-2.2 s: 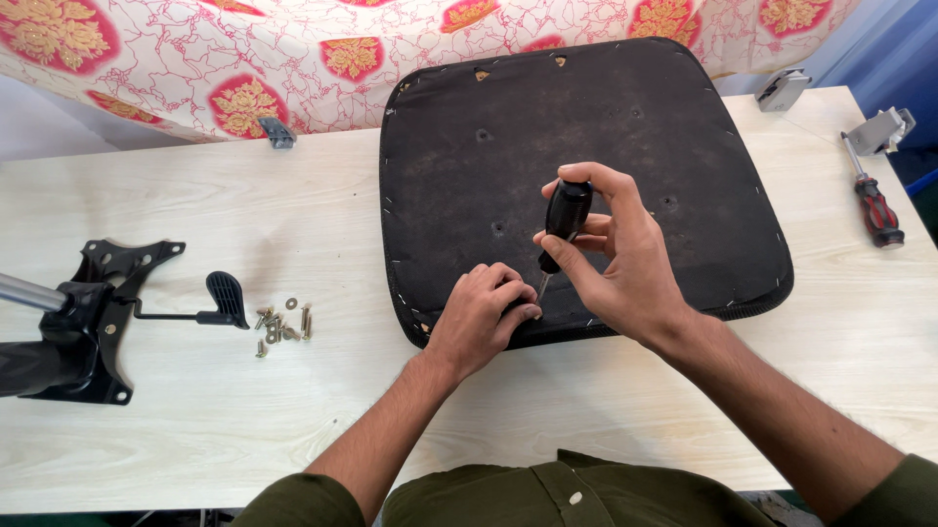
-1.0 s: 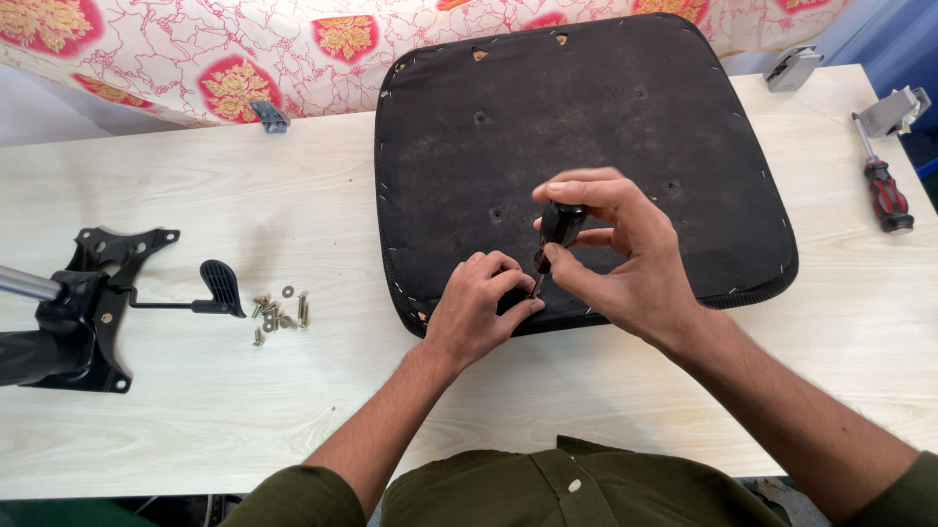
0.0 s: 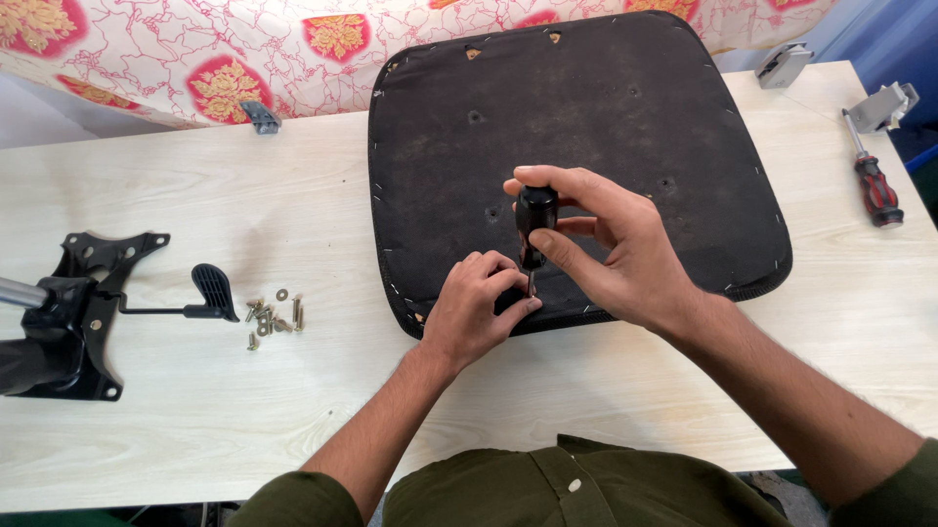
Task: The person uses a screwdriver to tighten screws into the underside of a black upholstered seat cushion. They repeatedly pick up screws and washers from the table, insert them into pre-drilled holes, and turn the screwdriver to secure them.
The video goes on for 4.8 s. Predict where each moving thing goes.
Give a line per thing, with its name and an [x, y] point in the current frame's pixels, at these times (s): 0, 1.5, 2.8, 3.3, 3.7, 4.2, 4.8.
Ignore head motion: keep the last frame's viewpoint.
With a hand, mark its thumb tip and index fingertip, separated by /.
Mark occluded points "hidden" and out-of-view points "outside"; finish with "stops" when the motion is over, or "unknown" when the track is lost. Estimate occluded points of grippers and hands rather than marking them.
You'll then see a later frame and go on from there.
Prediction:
black-handled screwdriver: [533, 242] [538, 237] [611, 290] [618, 285] stops
right hand: [534, 240]/[519, 177] [540, 225]/[516, 177] [560, 259]/[550, 220] [563, 255]/[555, 216] stops

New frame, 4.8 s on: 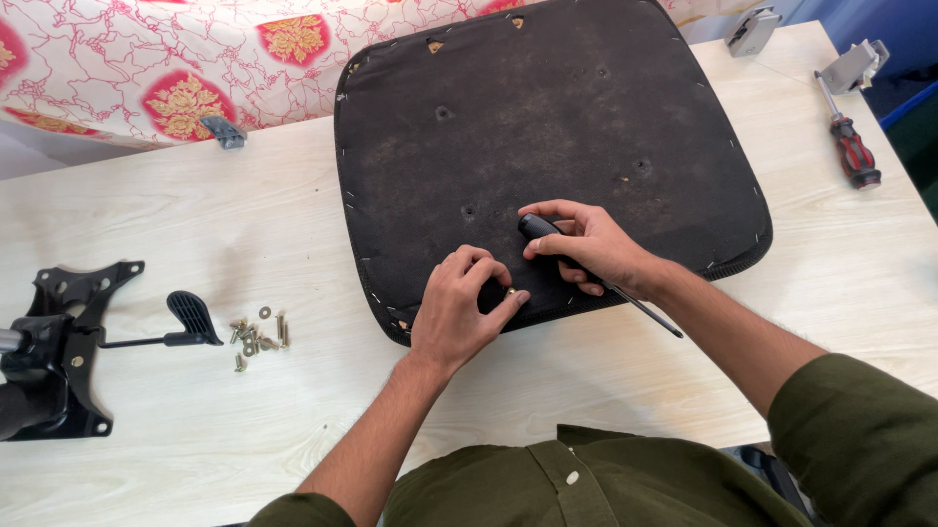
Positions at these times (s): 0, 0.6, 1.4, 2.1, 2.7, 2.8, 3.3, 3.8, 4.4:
left hand: [520, 297]/[503, 288] [515, 298]/[506, 293] [514, 299]/[510, 294] [529, 292]/[500, 288] [530, 277]/[509, 276] [528, 290]/[512, 281] [529, 305]/[506, 298] stops

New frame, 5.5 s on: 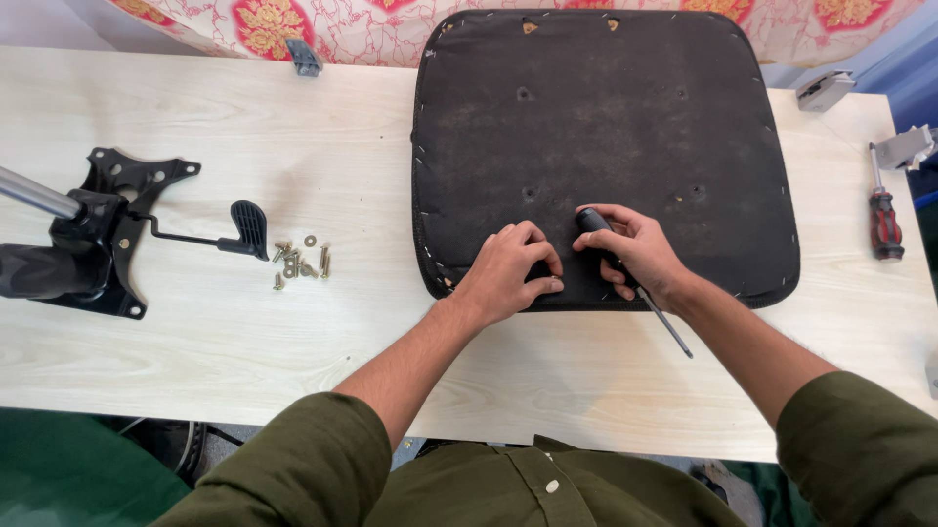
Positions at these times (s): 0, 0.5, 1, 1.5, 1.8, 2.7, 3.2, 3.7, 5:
left hand: [559, 290]/[552, 278] [567, 289]/[535, 283] [563, 293]/[527, 284] [564, 294]/[552, 281] [568, 292]/[543, 274] [554, 288]/[556, 285] [559, 284]/[550, 278] [564, 269]/[558, 258] [566, 291]/[544, 277]
right hand: [585, 240]/[582, 212] [585, 243]/[578, 215] [587, 245]/[576, 218] [592, 241]/[583, 215] [588, 239]/[581, 215] [586, 240]/[578, 216] [585, 241]/[577, 216] [583, 238]/[575, 217] [576, 257]/[576, 229]

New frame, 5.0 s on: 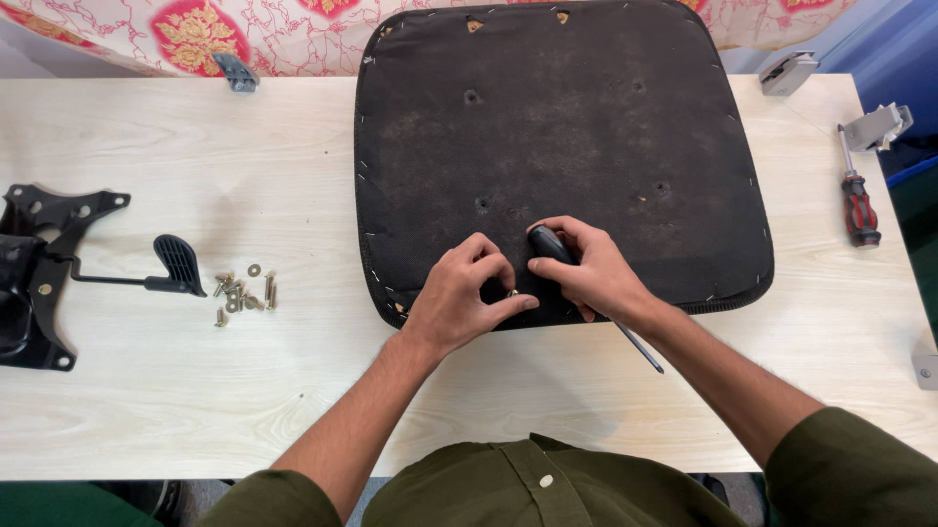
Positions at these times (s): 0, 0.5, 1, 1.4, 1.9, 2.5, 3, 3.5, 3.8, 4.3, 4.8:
left hand: [529, 304]/[506, 290] [514, 307]/[505, 283] [478, 268]/[489, 260] [480, 269]/[486, 275] [480, 268]/[486, 275] [479, 268]/[486, 276] [479, 269]/[485, 276] [480, 269]/[484, 277] [479, 268]/[483, 274] [479, 274]/[487, 279] [508, 303]/[513, 296]
right hand: [538, 267]/[538, 238] [517, 299]/[531, 293] [518, 298]/[537, 302] [510, 301]/[518, 289] [522, 303]/[520, 296] [511, 307]/[521, 294] [519, 305]/[511, 294] [511, 299]/[518, 296] [507, 309]/[504, 289] [515, 301]/[510, 288] [538, 261]/[542, 258]

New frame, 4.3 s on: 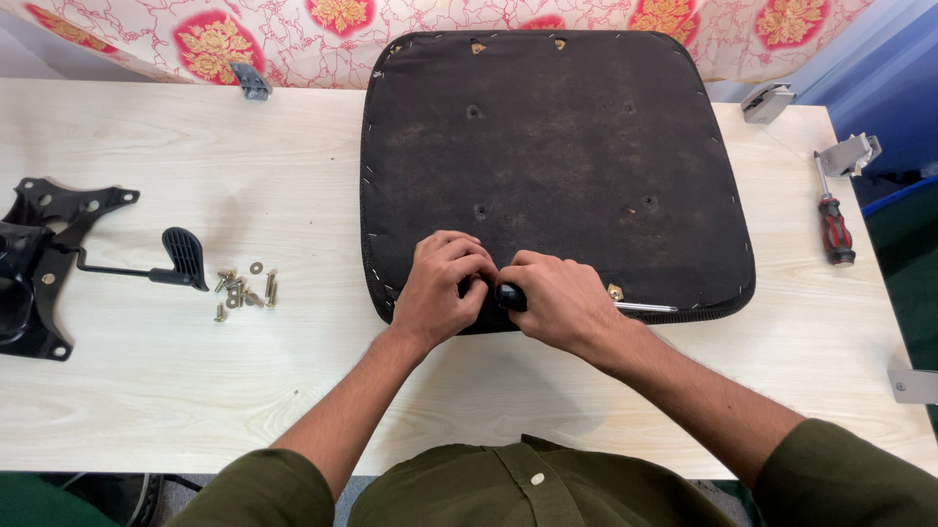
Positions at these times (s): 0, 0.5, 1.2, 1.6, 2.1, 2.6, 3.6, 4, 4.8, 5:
black-handled screwdriver: [583, 302] [601, 294] stops
left hand: [479, 278]/[487, 283] [507, 306]/[511, 300] [530, 315]/[499, 294] [517, 311]/[507, 301] [524, 323]/[506, 289] [508, 306]/[507, 300] [510, 308]/[513, 298] [514, 309]/[506, 296] [528, 319]/[511, 279] [514, 312]/[517, 297]
right hand: [513, 305]/[508, 292] [537, 267]/[541, 265] [544, 260]/[541, 256] stops

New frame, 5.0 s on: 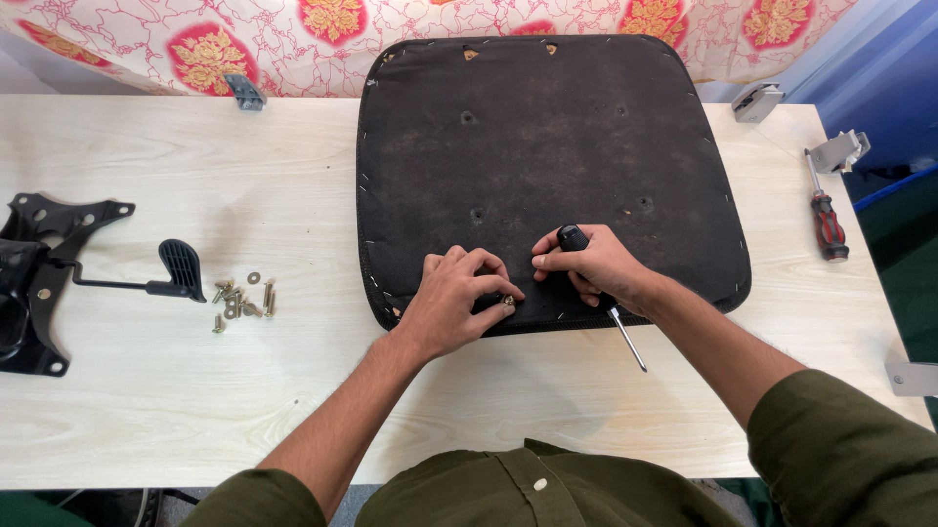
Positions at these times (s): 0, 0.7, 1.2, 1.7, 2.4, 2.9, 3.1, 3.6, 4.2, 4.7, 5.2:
left hand: [512, 315]/[514, 300] [537, 312]/[498, 302] [536, 290]/[499, 299] [514, 313]/[496, 297] [525, 288]/[490, 311] [513, 309]/[507, 297] [515, 306]/[500, 299] [522, 283]/[487, 308] [521, 303]/[500, 300] [529, 277]/[486, 303] [509, 308]/[508, 303]

